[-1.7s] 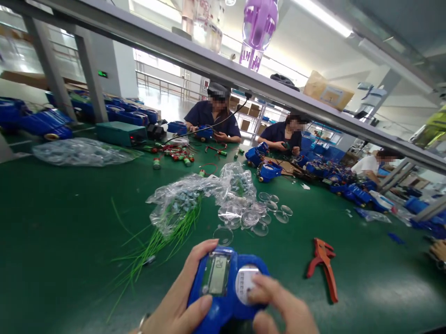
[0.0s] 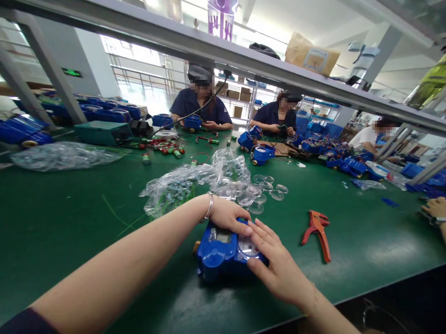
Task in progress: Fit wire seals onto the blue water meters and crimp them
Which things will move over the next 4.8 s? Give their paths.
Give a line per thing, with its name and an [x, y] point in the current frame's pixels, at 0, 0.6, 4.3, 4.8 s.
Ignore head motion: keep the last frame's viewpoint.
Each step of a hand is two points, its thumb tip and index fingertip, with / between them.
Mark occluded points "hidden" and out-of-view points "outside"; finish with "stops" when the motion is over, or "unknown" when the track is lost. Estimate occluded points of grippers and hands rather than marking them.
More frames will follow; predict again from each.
left hand: [251, 240]/[251, 229] [250, 240]/[253, 226] [253, 246]/[244, 244] [251, 250]/[243, 242]

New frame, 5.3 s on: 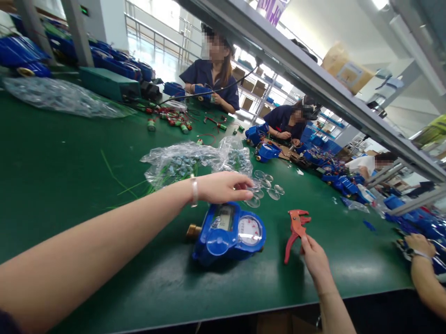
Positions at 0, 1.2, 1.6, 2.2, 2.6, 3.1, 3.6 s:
blue water meter: [227, 234] [264, 257] [256, 259] [235, 256] [236, 260] [237, 260] [237, 252]
clear round dial cover: [249, 230] [284, 280] [271, 287] [241, 275] [243, 279] [246, 280] [244, 270]
left hand: [250, 200]/[251, 194] [223, 262]/[239, 215] [207, 223]/[247, 210] [215, 212]/[231, 214] [213, 216]/[233, 218] [212, 219]/[233, 217] [218, 211]/[228, 214]
right hand: [305, 234]/[301, 234] [250, 316]/[294, 262] [237, 304]/[297, 277] [226, 302]/[269, 275] [230, 307]/[269, 291] [238, 307]/[267, 289] [228, 303]/[267, 267]

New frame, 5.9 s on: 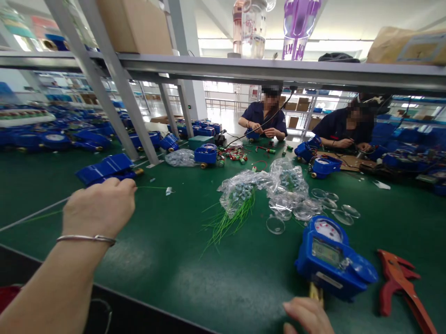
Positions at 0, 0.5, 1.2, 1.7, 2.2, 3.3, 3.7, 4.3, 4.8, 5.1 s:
green wire seal with blue tab: [168, 191] [238, 227] [398, 308] [376, 292] [377, 290] [395, 333] [391, 329] [395, 326] [389, 326] [388, 325]

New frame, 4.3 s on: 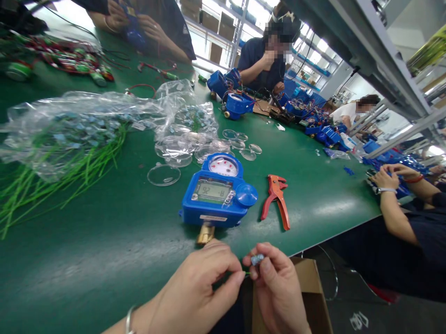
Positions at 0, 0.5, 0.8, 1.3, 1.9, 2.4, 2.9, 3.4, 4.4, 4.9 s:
green wire seal with blue tab: [256, 260] [252, 265] [251, 264] [250, 266] [240, 263] [238, 265] [239, 265] [242, 265] [236, 269] [238, 265]
left hand: [240, 272]/[236, 290] [243, 266]/[241, 283] [240, 266]/[238, 283] [236, 269]/[244, 265] [235, 259]/[240, 260] [233, 260]/[242, 260] [234, 265]/[243, 265] [237, 263]/[244, 262] [234, 265]/[226, 296] [238, 253]/[233, 277]
right hand: [265, 265]/[262, 252] [258, 269]/[256, 257] [257, 269]/[256, 259] [257, 281]/[265, 238] [242, 275]/[242, 259] [246, 269]/[235, 271] [244, 271]/[231, 279] [246, 277]/[236, 274] [242, 275]/[241, 294] [241, 274]/[234, 270]

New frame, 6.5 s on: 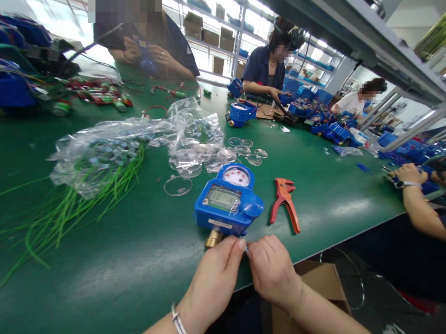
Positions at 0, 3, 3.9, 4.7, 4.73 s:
clear plastic bag of wire seals: [99, 155] [99, 155] [3, 140] [4, 155] [1, 155]
bunch of green wire seals: [80, 199] [80, 199] [103, 161] [125, 184] [125, 184]
left hand: [243, 241]/[244, 262] outside outside [78, 181]/[92, 160] [68, 185]/[86, 162]
right hand: [249, 257]/[245, 261] [195, 311]/[184, 308] [68, 204]/[86, 180] [143, 154]/[146, 152] [150, 155]/[151, 152]

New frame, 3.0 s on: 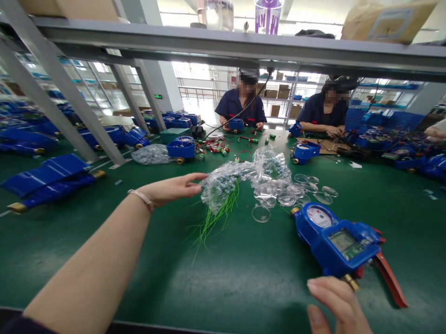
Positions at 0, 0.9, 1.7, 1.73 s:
clear plastic bag of wire seals: [223, 184] [197, 170] [198, 177] [198, 177]
bunch of green wire seals: [216, 212] [230, 183] [242, 198] [242, 198]
left hand: [207, 188]/[206, 178] [182, 143]/[177, 142] [224, 193]/[229, 182] [221, 195]/[227, 183]
right hand: [315, 301]/[312, 292] [219, 206]/[224, 193] [275, 183]/[268, 181] [280, 184]/[272, 182]

